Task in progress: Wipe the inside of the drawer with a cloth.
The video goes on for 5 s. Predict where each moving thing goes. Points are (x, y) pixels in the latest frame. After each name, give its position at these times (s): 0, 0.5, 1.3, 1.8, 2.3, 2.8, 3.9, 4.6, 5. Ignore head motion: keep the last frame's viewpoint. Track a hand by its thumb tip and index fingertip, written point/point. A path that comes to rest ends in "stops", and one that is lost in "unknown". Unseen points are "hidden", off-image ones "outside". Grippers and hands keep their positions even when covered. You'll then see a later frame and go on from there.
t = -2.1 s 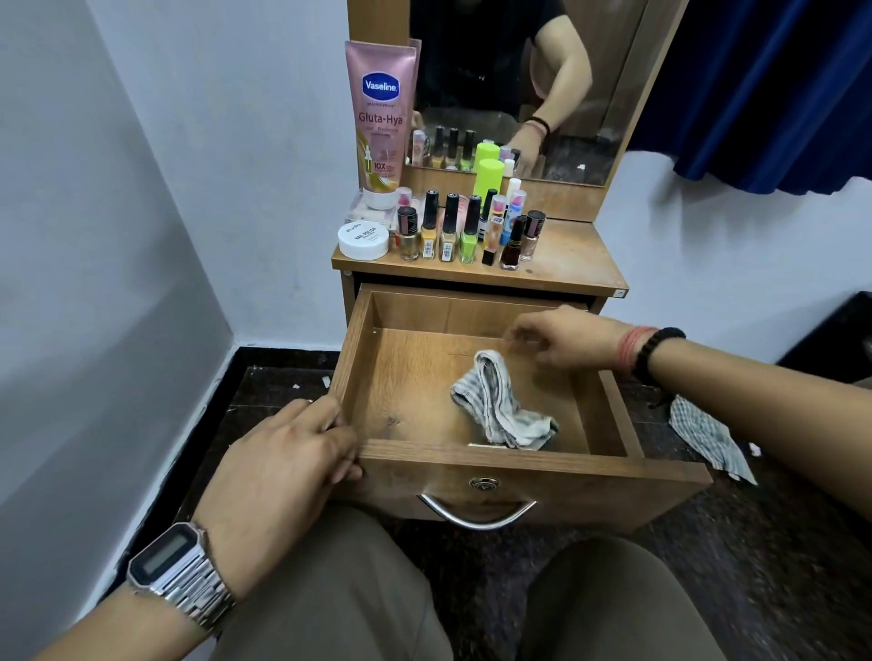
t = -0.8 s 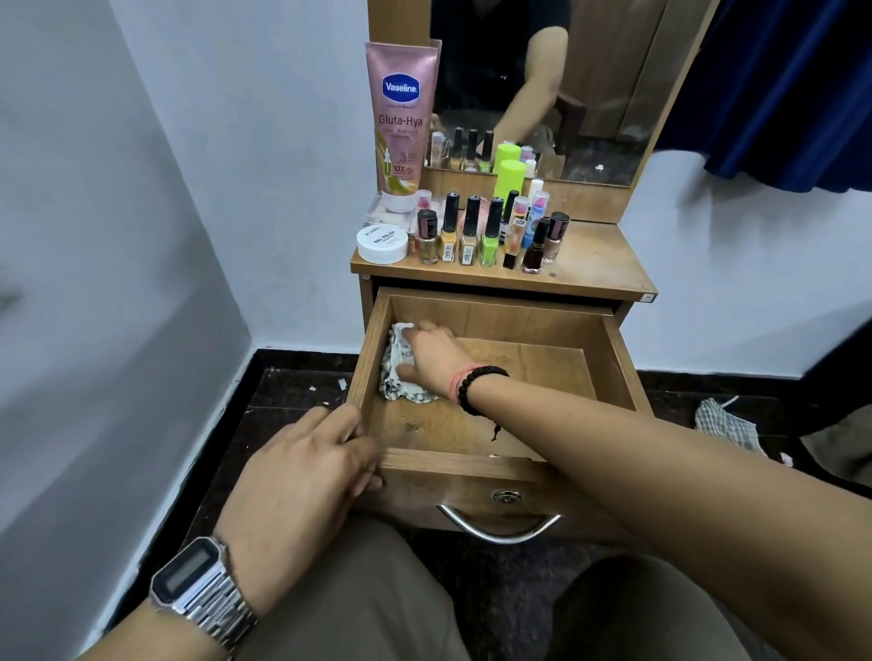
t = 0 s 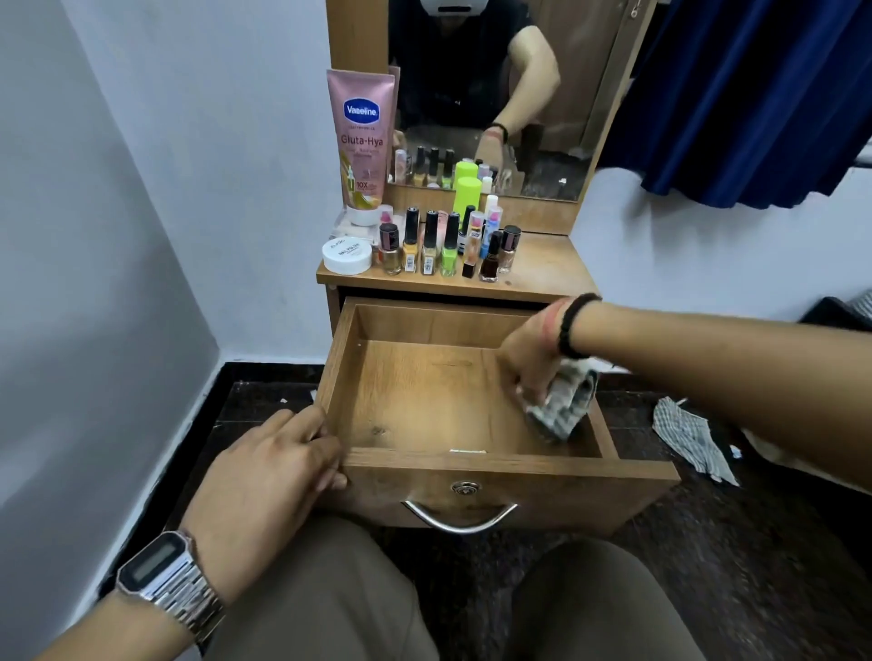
green checked cloth: (564, 399) (611, 442) (611, 440) (607, 434) (480, 407) (421, 435) (365, 345) (374, 330) (493, 341)
right hand: (530, 401)/(530, 401) (569, 449)/(587, 459) (548, 439)/(561, 449) (588, 453)/(573, 462) (478, 385)/(465, 394) (396, 431)/(386, 445) (362, 333)/(353, 332) (412, 347)/(395, 346) (505, 345)/(508, 344)

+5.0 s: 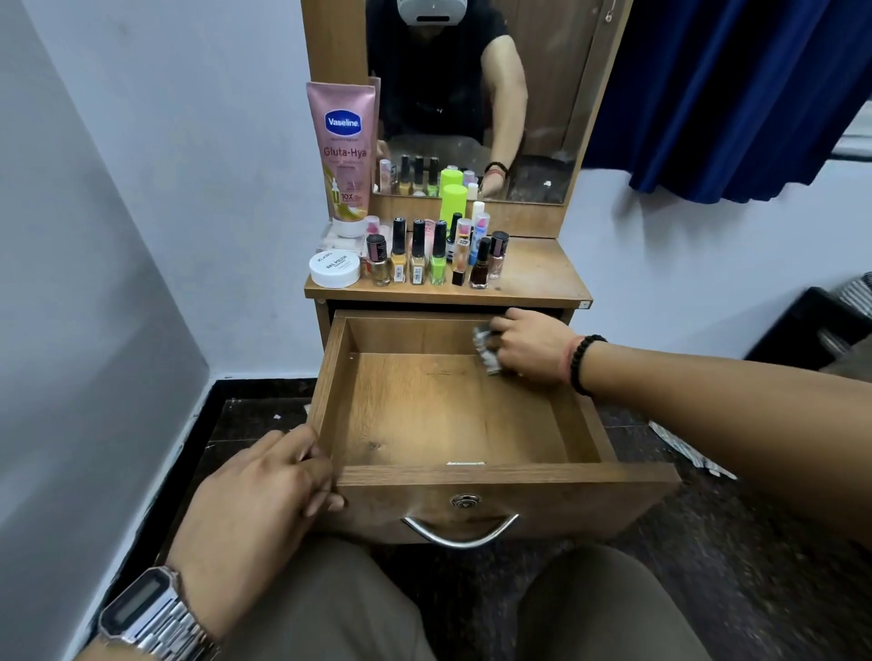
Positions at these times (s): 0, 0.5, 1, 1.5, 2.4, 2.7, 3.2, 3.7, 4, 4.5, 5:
green checked cloth: (486, 349) (570, 448) (452, 399) (354, 378) (461, 376) (490, 406) (584, 380) (618, 271) (558, 265) (535, 259) (535, 252)
left hand: (331, 523)/(300, 520) (333, 528)/(301, 519) (331, 526)/(299, 518) (330, 524)/(296, 518) (333, 524)/(299, 518) (333, 531)/(294, 525) (364, 490)/(334, 483) (314, 574)/(313, 533) (339, 523)/(317, 510) (331, 536)/(320, 510) (324, 546)/(310, 510)
right hand: (498, 352)/(502, 351) (549, 438)/(564, 435) (457, 424)/(439, 385) (352, 395)/(352, 368) (469, 415)/(447, 367) (500, 409)/(487, 397) (586, 351)/(553, 357) (631, 263)/(608, 255) (575, 264)/(573, 263) (538, 259)/(540, 239) (535, 251)/(540, 233)

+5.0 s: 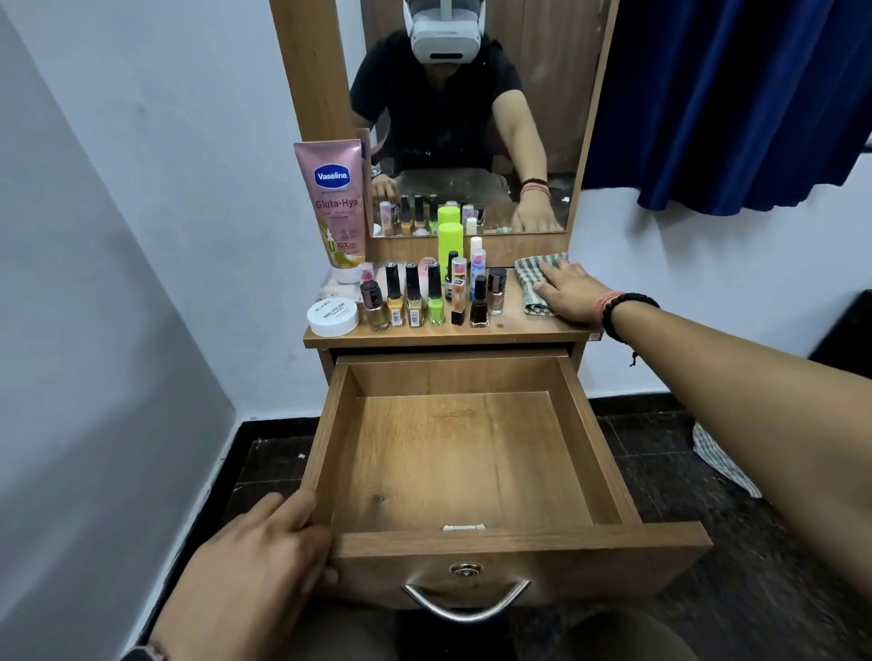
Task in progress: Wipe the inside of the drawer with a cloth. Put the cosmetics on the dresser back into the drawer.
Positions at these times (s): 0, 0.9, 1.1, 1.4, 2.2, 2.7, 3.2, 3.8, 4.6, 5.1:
pink Vaseline lotion tube: (337, 209) (337, 209) (337, 209) (341, 207) (335, 294) (393, 422) (406, 445) (375, 442) (365, 461) (365, 461)
left hand: (314, 623)/(292, 588) (369, 364)/(346, 367) (335, 186)/(315, 152) (324, 165)/(315, 118) (296, 183)/(305, 186) (376, 337)/(377, 342) (423, 503)/(443, 467) (379, 494)/(405, 458) (341, 257)/(315, 279) (332, 277)/(317, 287)
right hand: (539, 282)/(544, 262) (490, 595)/(465, 504) (495, 620)/(459, 505) (507, 616)/(453, 507) (509, 616)/(462, 502) (514, 608)/(463, 504) (514, 613)/(463, 504) (515, 614)/(462, 503) (492, 568)/(449, 524) (478, 596)/(437, 507)

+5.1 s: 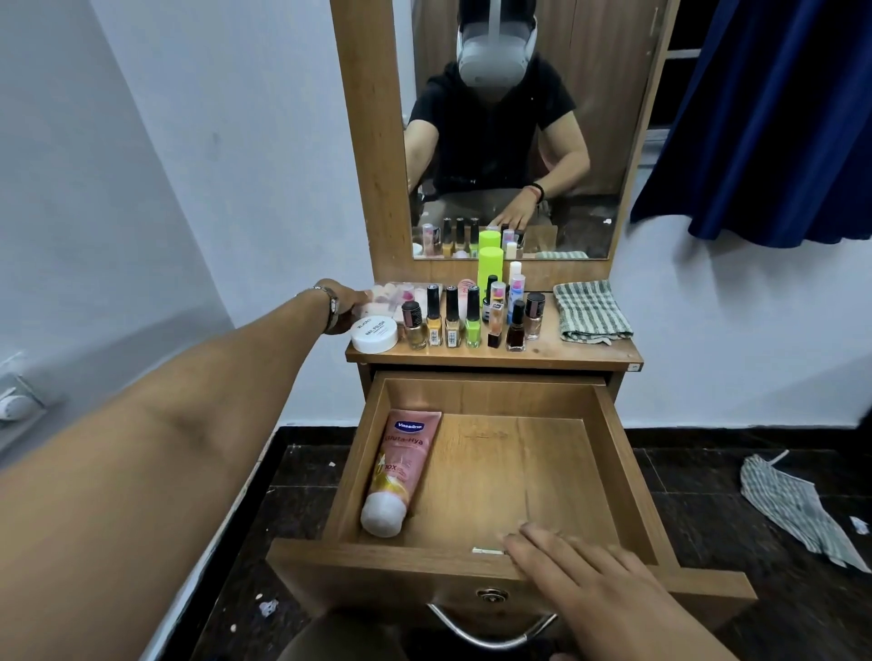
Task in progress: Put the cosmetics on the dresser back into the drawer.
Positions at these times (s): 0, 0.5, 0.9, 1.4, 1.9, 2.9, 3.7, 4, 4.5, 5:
clear flat cosmetics case: (391, 301) (347, 298) (266, 292) (460, 472) (497, 473) (496, 455) (493, 452) stops
round white jar: (373, 334) (373, 334) (373, 334) (373, 334) (373, 334) (373, 334) (373, 334) (373, 334) (382, 331) (396, 334)
left hand: (375, 295)/(361, 303) (317, 289)/(313, 294) (229, 288)/(230, 288) (410, 432)/(416, 431) (458, 448)/(461, 433) (495, 477)/(535, 452) (493, 478)/(532, 446) (422, 339)/(424, 341) (401, 333)/(375, 325) (410, 346)/(376, 333)
right hand: (505, 622)/(467, 528) (507, 633)/(476, 527) (539, 654)/(489, 526) (543, 649)/(499, 525) stops

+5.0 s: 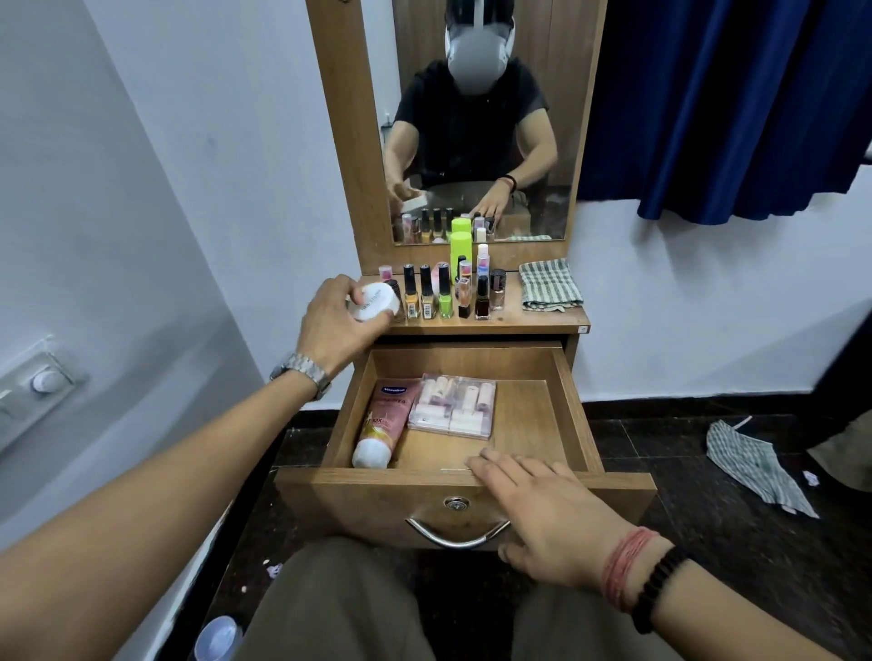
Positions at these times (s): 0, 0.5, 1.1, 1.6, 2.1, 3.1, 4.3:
round white jar: (375, 303) (447, 386) (447, 383) (440, 382) stops
neon green bottle: (461, 251) (461, 251) (461, 251) (461, 251) (463, 253) (464, 221) (517, 382)
left hand: (387, 314)/(358, 304) (449, 408)/(442, 378) (451, 385)/(450, 379) (461, 212)/(463, 212) (478, 238)/(468, 222) (470, 206)/(468, 180) (423, 450)/(422, 451)
right hand: (494, 538)/(459, 449) (494, 537)/(459, 448) (494, 539)/(459, 446) (496, 535)/(459, 442) (482, 531)/(459, 461) (471, 516)/(481, 403) (510, 390)/(516, 367)

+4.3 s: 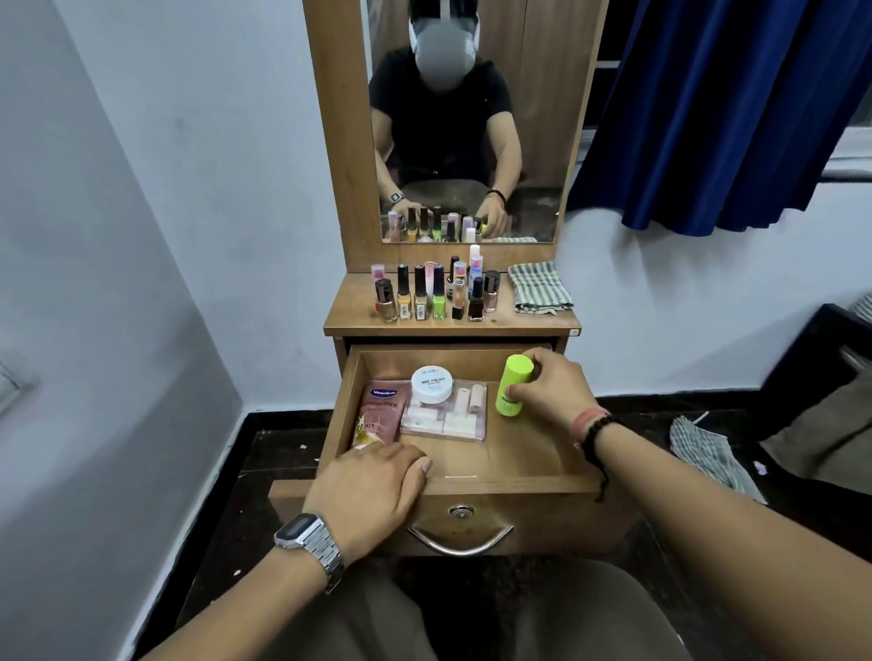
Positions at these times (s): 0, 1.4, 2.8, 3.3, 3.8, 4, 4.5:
neon green bottle: (514, 384) (405, 425) stops
small pink tube: (431, 275) (431, 275) hidden (392, 272) (363, 176) (402, 193) (519, 422)
left hand: (431, 457)/(425, 457) (425, 460)/(412, 472) (431, 475)/(414, 495) (431, 477)/(414, 494) (424, 462)/(408, 484) stops
right hand: (508, 393)/(512, 369) (417, 345)/(420, 331) unknown

